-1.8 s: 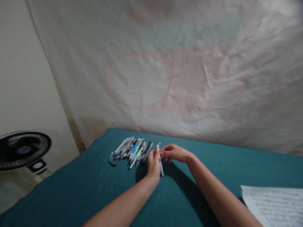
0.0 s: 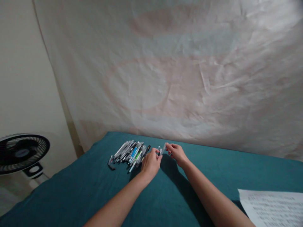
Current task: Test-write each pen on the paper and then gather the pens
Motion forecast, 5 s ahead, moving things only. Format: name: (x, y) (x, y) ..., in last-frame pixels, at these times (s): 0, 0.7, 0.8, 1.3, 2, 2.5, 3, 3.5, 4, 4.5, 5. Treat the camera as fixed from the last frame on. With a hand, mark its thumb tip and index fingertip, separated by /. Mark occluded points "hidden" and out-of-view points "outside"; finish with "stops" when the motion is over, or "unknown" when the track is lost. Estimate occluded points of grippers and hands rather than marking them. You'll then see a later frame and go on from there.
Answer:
translucent grey pen: (160, 155) (163, 173) (165, 176) (163, 179) (165, 180) (166, 178) (166, 177) (165, 177) (167, 175) (160, 161) (163, 156)
clear pen cap: (165, 146) (165, 154) (166, 156) (167, 159) (169, 153) (164, 149) stops
left hand: (161, 156)/(159, 152) (166, 156)/(168, 159) (167, 157)/(170, 161) (169, 159)/(170, 165) (169, 161)/(171, 165) (169, 165)/(171, 165) (168, 165)/(171, 165) (168, 164)/(170, 165) (168, 161)/(171, 162) (155, 151)/(156, 152) (166, 157)/(165, 154)
right hand: (167, 143)/(165, 148) (165, 153)/(166, 156) (166, 153)/(167, 158) (166, 157)/(169, 163) (168, 150)/(169, 155) (164, 147)/(165, 148) (164, 149)/(166, 147) (164, 152)/(164, 147) (169, 151)/(169, 158) (170, 168)/(169, 180) (175, 164)/(172, 173)

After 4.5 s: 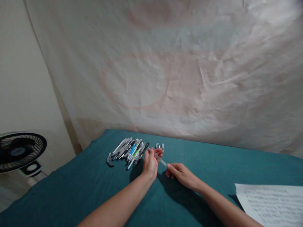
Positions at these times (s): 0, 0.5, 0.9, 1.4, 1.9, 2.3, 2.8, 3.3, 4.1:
translucent grey pen: (158, 158) (161, 152) stops
left hand: (153, 148)/(154, 149) (164, 153)/(163, 151) (164, 153)/(162, 151) stops
right hand: (168, 164)/(167, 176) (172, 160)/(170, 169) (171, 162)/(171, 169) (172, 161)/(170, 167) (173, 160)/(170, 166) (173, 159)/(171, 166) (172, 160)/(171, 166) stops

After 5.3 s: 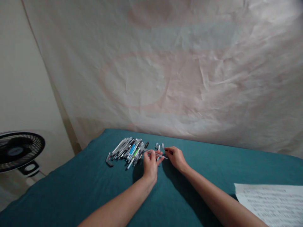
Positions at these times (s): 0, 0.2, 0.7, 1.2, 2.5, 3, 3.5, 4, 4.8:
translucent grey pen: (153, 153) (153, 153) (153, 153) (154, 153) (148, 152) (153, 150) (155, 151) (164, 155) (166, 155)
thin black ink refill: hidden hidden hidden hidden (174, 154) (168, 153) (164, 153) (164, 155) (163, 157)
left hand: (154, 151)/(153, 152) (153, 151)/(153, 151) (154, 151)/(153, 151) (154, 151)/(153, 151) (151, 150)/(152, 151) (156, 150)/(157, 152) (157, 151)/(158, 151) (167, 155)/(168, 156) (145, 152)/(145, 151)
right hand: (167, 152)/(164, 149) (165, 147)/(162, 145) (164, 149)/(163, 149) (163, 149)/(163, 148) (188, 163)/(186, 166) (172, 161)/(172, 163) (163, 160)/(166, 162) (162, 148)/(164, 153) (166, 149)/(168, 148)

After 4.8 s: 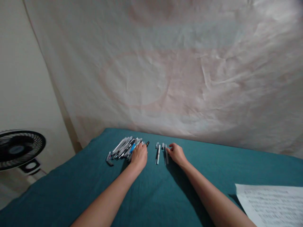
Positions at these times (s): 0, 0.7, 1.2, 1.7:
black-capped pen: (146, 146) (146, 147) (146, 149) (162, 153)
left hand: (146, 152)/(146, 150) (145, 152)/(145, 150) (145, 153)/(145, 153) (162, 157)/(162, 156)
right hand: (167, 149)/(169, 147) (168, 151)/(167, 150) (167, 151)/(166, 150) (170, 141)/(167, 147)

